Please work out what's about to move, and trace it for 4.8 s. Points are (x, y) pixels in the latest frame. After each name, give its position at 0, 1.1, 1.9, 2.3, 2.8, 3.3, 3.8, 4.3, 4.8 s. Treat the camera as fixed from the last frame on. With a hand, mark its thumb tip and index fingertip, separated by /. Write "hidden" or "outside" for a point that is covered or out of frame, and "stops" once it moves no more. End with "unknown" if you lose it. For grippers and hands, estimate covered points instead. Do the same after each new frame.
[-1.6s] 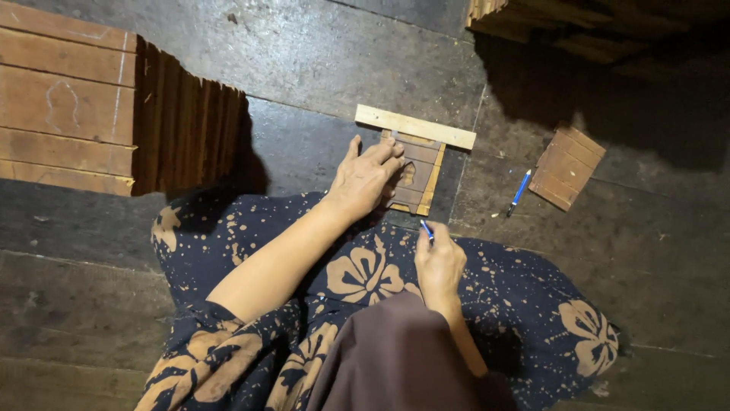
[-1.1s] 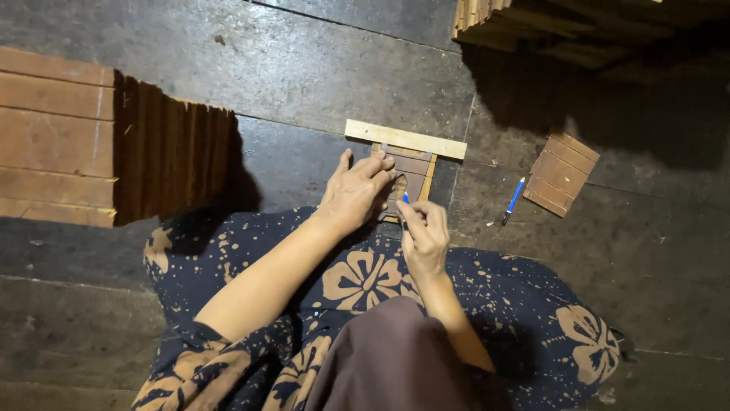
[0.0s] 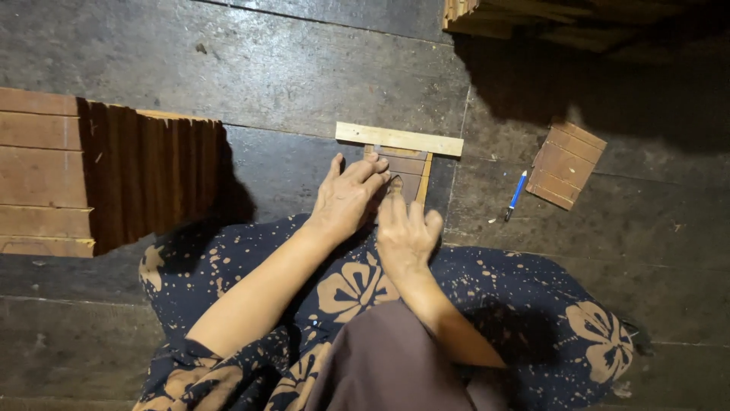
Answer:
dark brown cut-out template: (395, 185) (457, 196) (456, 192) (457, 194) (458, 197) (455, 197) (454, 197) (453, 204) (486, 202)
stained grooved wooden panel: (398, 186) (396, 190) (343, 219) outside (0, 159) (3, 172) stops
yellow grooved wooden panel: hidden outside outside outside outside outside outside (489, 100) (411, 209)
left hand: (377, 210)/(385, 179) (396, 211)/(379, 173) (376, 315)/(322, 206) (36, 274)/outside (50, 255)/outside (45, 169)/outside (579, 24)/outside unknown
right hand: (387, 203)/(387, 199) (439, 231)/(455, 214) (438, 225)/(456, 206) (440, 225)/(455, 208) (440, 228)/(455, 209) (439, 230)/(449, 209) (444, 231)/(448, 209) (438, 233)/(448, 217) (463, 234)/(480, 217)

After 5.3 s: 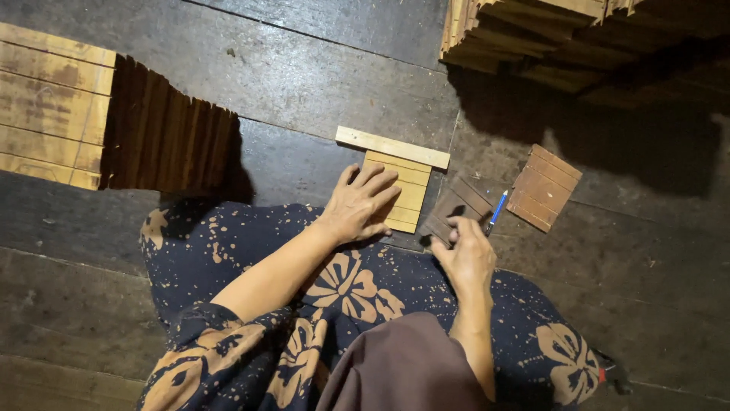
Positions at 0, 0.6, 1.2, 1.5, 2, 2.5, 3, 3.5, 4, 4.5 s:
short blue pencil: hidden hidden hidden hidden (446, 216) (429, 181) (428, 172) (399, 246) (427, 170) (412, 229)
dark brown cut-out template: (456, 212) (387, 195) (392, 191) stops
left hand: (387, 235)/(395, 192) (369, 230)/(371, 185) (375, 221)/(377, 182) (377, 221)/(379, 181) (385, 224)/(388, 184) stops
right hand: (433, 243)/(446, 225) (385, 237)/(397, 208) (392, 227)/(404, 207) (426, 208)/(422, 200) (478, 208)/(452, 202) (431, 184)/(439, 177) (426, 177)/(427, 174) (406, 247)/(404, 250) (429, 177)/(428, 175) (414, 236)/(413, 238)

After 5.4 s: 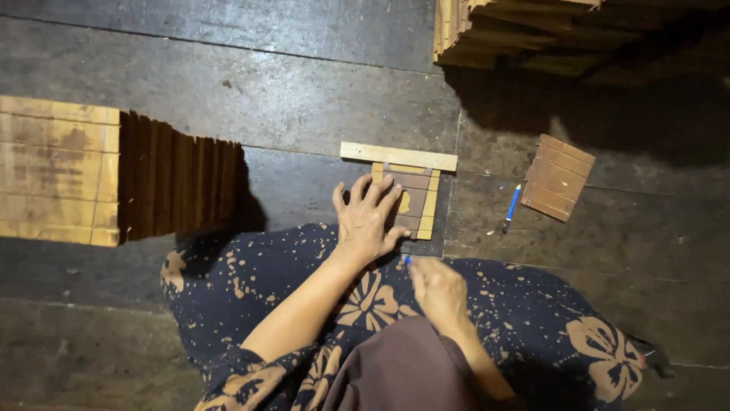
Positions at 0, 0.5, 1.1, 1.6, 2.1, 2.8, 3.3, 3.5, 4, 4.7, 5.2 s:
short blue pencil: (407, 261) (398, 250) hidden hidden hidden hidden hidden hidden (437, 184) (395, 164) hidden
left hand: (402, 232)/(398, 189) (395, 187)/(392, 186) (400, 149)/(418, 119) (400, 167)/(418, 112) (402, 172)/(424, 96) (404, 164)/(419, 100) (403, 165)/(428, 101) (393, 177)/(412, 112) (393, 194)/(396, 184) (392, 223)/(394, 183) (392, 223)/(393, 183)
right hand: (412, 269)/(411, 267) (401, 258)/(396, 246) (384, 219)/(387, 209) (379, 204)/(383, 200) (376, 272)/(375, 274) (386, 208)/(387, 187) (379, 262)/(380, 249) (397, 258)/(395, 236) (436, 187)/(435, 178) (401, 167)/(398, 165) (418, 164)/(418, 172)

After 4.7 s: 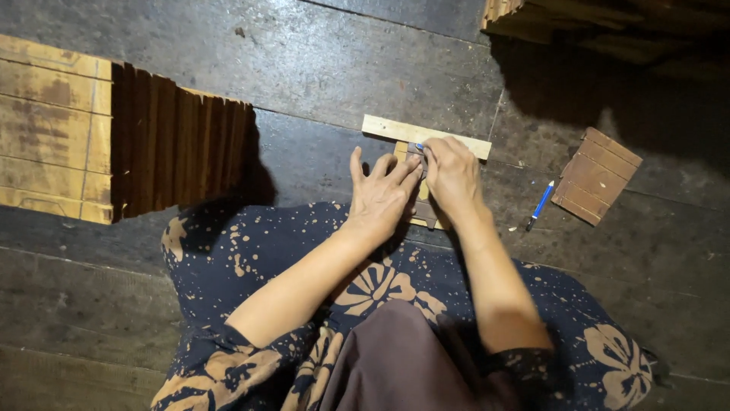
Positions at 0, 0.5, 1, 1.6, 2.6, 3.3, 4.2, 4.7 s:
short blue pencil: (420, 148) hidden hidden (465, 154) (428, 186) (429, 185) (424, 199) (423, 197)
left hand: (409, 212)/(416, 169) (410, 213)/(416, 170) (404, 195)/(417, 171) (409, 210)/(417, 170) stops
right hand: (426, 152)/(424, 150) (446, 150)/(444, 159) (446, 153)/(450, 159) (473, 168)/(472, 159) (430, 197)/(430, 188) (431, 196)/(431, 189) (430, 206)/(426, 200) (436, 198)/(438, 206)

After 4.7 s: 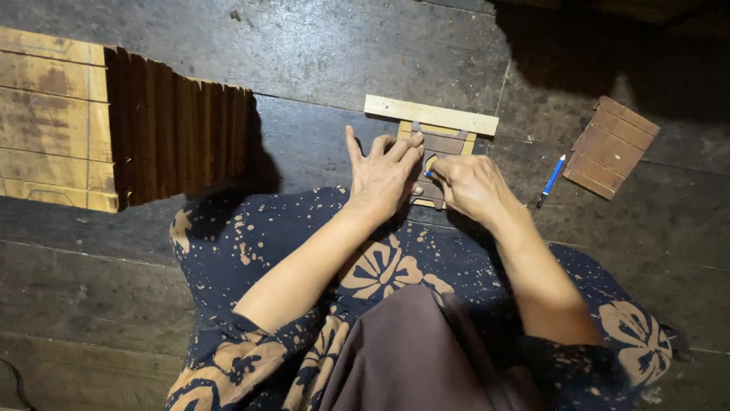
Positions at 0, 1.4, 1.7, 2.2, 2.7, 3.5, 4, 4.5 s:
short blue pencil: (430, 174) hidden hidden hidden (435, 177) hidden hidden (458, 195)
left hand: (413, 187)/(420, 152) (407, 182)/(418, 152) (411, 181)/(418, 154) (412, 177)/(417, 156) (413, 171)/(416, 156) (412, 185)/(418, 156) stops
right hand: (443, 174)/(445, 182) (426, 174)/(432, 162) (428, 175)/(434, 163) (419, 177)/(427, 173) (419, 181)/(425, 178) (438, 161)/(446, 171) (431, 169)/(433, 168) (455, 196)/(452, 181)

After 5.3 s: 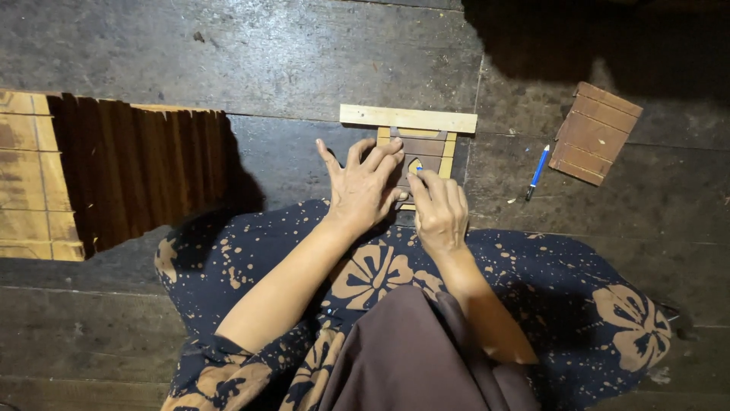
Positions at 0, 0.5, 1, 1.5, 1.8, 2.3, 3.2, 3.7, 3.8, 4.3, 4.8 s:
short blue pencil: (419, 170) (420, 171) (421, 171) (422, 172) (417, 164) (420, 163) (414, 178) (436, 190) (432, 212) (404, 210) (402, 218)
right hand: (416, 185)/(409, 177) (412, 177)/(411, 175) (416, 192)/(410, 187) (422, 183)/(421, 178) (417, 176)/(415, 172) (421, 174)/(417, 171) (417, 182)/(414, 183) (431, 193)/(430, 189) (432, 214)/(429, 209) (407, 223)/(400, 217) (411, 231)/(398, 227)

